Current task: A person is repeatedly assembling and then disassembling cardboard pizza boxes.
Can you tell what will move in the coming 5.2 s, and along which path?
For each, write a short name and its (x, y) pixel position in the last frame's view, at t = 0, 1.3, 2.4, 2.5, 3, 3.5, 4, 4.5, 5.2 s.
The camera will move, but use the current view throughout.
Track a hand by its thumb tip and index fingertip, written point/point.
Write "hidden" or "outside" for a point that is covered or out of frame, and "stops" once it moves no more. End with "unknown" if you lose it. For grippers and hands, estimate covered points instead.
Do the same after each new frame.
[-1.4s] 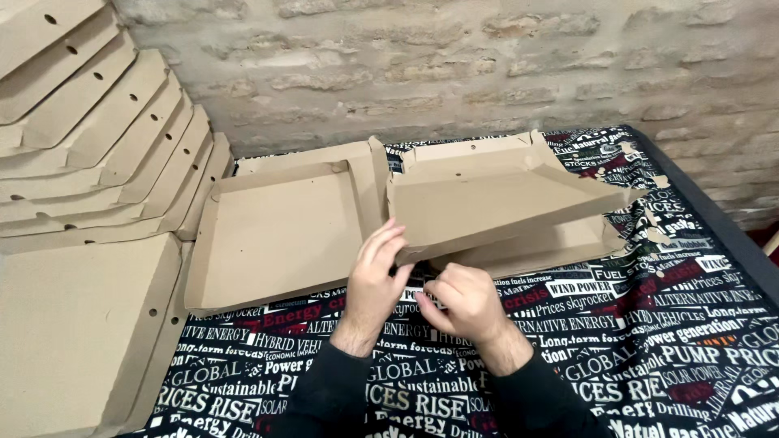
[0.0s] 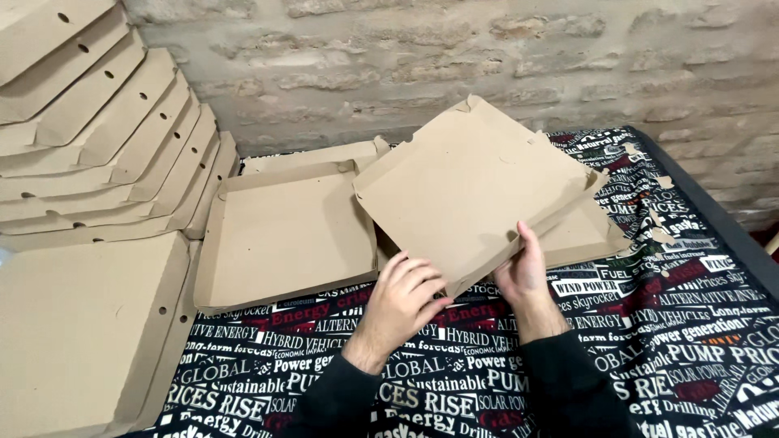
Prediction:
cardboard pizza box lid: (472, 192) (444, 190) (444, 216) (456, 207) (473, 195) (476, 194) (475, 202) (468, 194) (471, 192)
left hand: (455, 302)/(447, 283) (358, 243)/(349, 228) (301, 233)/(320, 231) (330, 240)/(325, 237) (449, 289)/(445, 270) (440, 286)/(433, 282) (435, 277)/(430, 278) (439, 281)/(439, 281) (442, 283)/(442, 279)
right hand: (520, 221)/(505, 217) (615, 243)/(532, 184) (545, 209)/(527, 223) (546, 203)/(523, 216) (516, 221)/(519, 217) (512, 222)/(517, 212) (522, 226)/(522, 222) (511, 226)/(518, 218) (508, 224)/(517, 215)

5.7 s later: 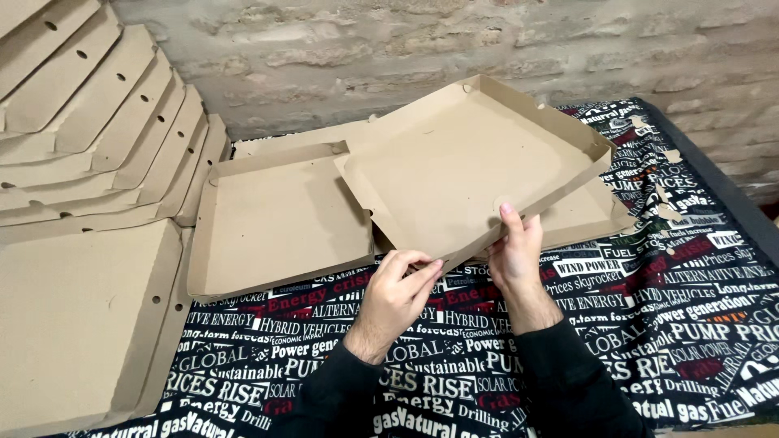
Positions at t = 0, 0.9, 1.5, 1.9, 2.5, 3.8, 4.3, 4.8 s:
cardboard pizza box lid: (472, 170) (445, 183) (437, 194) (435, 194) (429, 188) (457, 171) (471, 171) (469, 176)
left hand: (438, 269)/(442, 262) (375, 245)/(357, 233) (319, 224)/(323, 232) (300, 218)/(323, 228) (382, 239)/(361, 216) (374, 234)/(371, 236) (435, 267)/(427, 267) (435, 268)/(430, 268)
right hand: (509, 206)/(518, 196) (509, 211)/(512, 193) (516, 209)/(514, 187) (518, 208)/(514, 193) (509, 205)/(502, 190) (549, 180)/(531, 184) (517, 201)/(515, 201) (528, 198)/(520, 202)

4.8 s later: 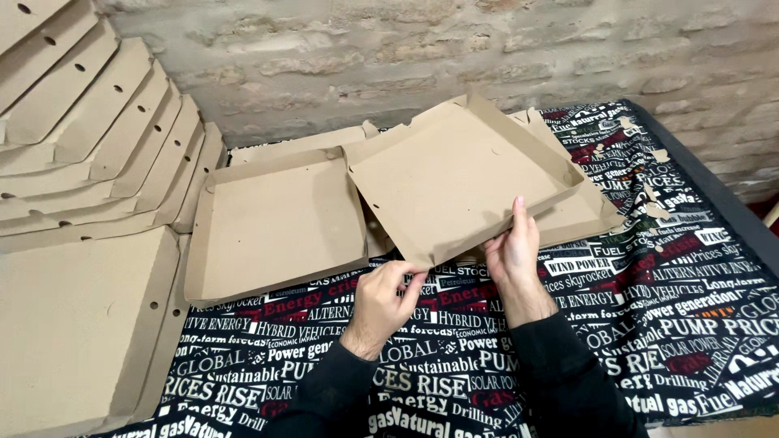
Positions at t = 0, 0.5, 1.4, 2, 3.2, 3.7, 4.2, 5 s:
cardboard pizza box lid: (460, 180) (463, 169) (494, 148) (432, 83) (278, 196) (290, 216) stops
left hand: (428, 271)/(422, 272) (427, 268)/(425, 269) (272, 278)/(224, 261) (259, 296)/(226, 300) (244, 295)/(175, 280) (241, 302)/(204, 263) (246, 303)/(218, 269) (245, 298)/(220, 274)
right hand: (520, 201)/(512, 205) (507, 207)/(506, 207) (541, 205)/(550, 200) (439, 132)/(459, 101) (281, 245)/(262, 217) (308, 285)/(283, 259) (399, 251)/(394, 233) (381, 262)/(375, 233)

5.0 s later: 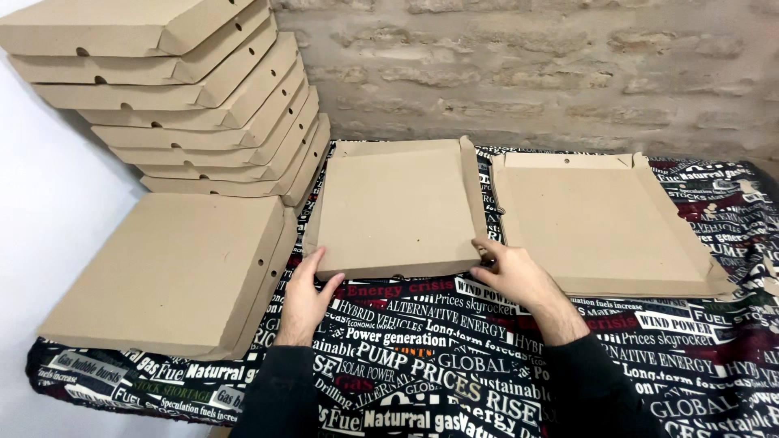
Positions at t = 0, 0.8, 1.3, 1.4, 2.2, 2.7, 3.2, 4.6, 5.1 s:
cardboard pizza box lid: (396, 213) (377, 224) (290, 271) (254, 288) (171, 253) (151, 261) stops
cardboard pizza box base tray: (392, 208) (392, 208) (392, 208) (392, 208) (392, 208) (392, 208) (397, 199) (493, 217) (486, 196)
left hand: (342, 274)/(323, 248) (309, 268)/(280, 281) (162, 327)/(150, 328) (115, 354)/(104, 355) (74, 319)/(18, 338) (403, 276)/(402, 258) (431, 252)/(431, 252) (470, 289)/(437, 242) (422, 244)/(419, 236)
right hand: (476, 271)/(472, 242) (446, 254)/(442, 268) (445, 268)/(442, 279) (442, 273)/(439, 282) (430, 294)/(430, 300) (490, 257)/(487, 258) (502, 253)/(498, 257) (521, 242)/(517, 252) (493, 257)/(494, 253)

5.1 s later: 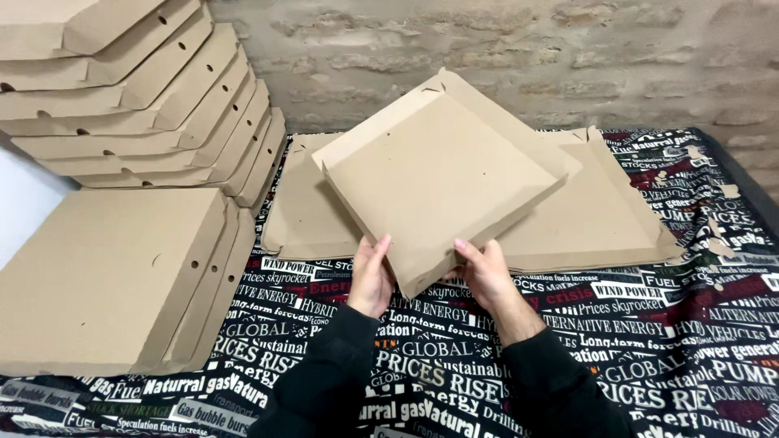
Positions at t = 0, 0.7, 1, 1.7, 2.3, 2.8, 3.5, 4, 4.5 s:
cardboard pizza box base tray: (438, 183) (437, 223) (441, 208) (417, 196) (429, 265) (464, 185) (482, 180) (483, 180) (434, 177)
left hand: (383, 235)/(381, 227) (344, 234)/(355, 235) (293, 225)/(344, 211) (342, 229)/(342, 223) (334, 227)/(344, 222) (396, 257)/(375, 237) (427, 274)/(417, 257) (427, 272)/(416, 256) (366, 235)/(360, 224)
right hand: (456, 242)/(457, 237) (540, 219)/(522, 224) (546, 216)/(525, 228) (473, 233)/(485, 240) (510, 229)/(507, 230) (548, 201)/(543, 203) (525, 214)/(524, 213) (521, 215)/(521, 214) (482, 225)/(488, 217)

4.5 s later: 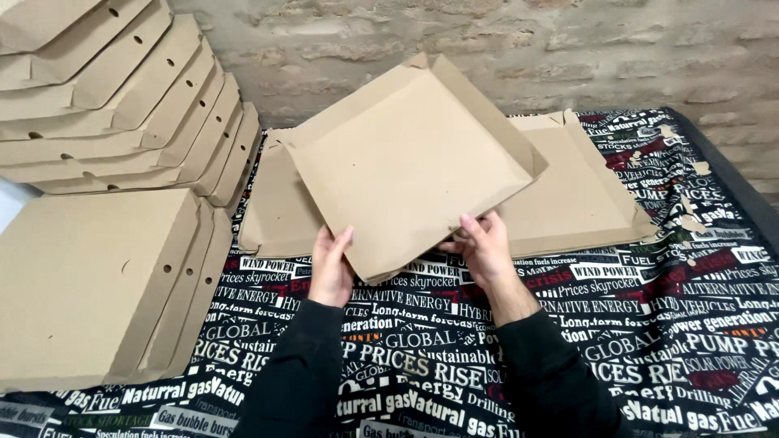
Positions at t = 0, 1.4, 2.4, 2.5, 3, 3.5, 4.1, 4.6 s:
cardboard pizza box base tray: (411, 168) (333, 199) stops
cardboard pizza box lid: (572, 189) (572, 189) (572, 189) (572, 189) (535, 184) (535, 185) (538, 179) (548, 178)
left hand: (345, 229)/(339, 219) (294, 229)/(292, 234) (319, 234)/(318, 241) (320, 233)/(319, 241) (321, 234)/(319, 242) (322, 234)/(320, 242) (322, 235)/(319, 242) (335, 238)/(334, 244)
right hand: (462, 214)/(468, 206) (479, 248)/(484, 232) (489, 257)/(491, 242) (490, 255)/(491, 242) (492, 257)/(494, 242) (499, 257)/(499, 242) (507, 245)/(505, 236) (513, 203)/(515, 199)

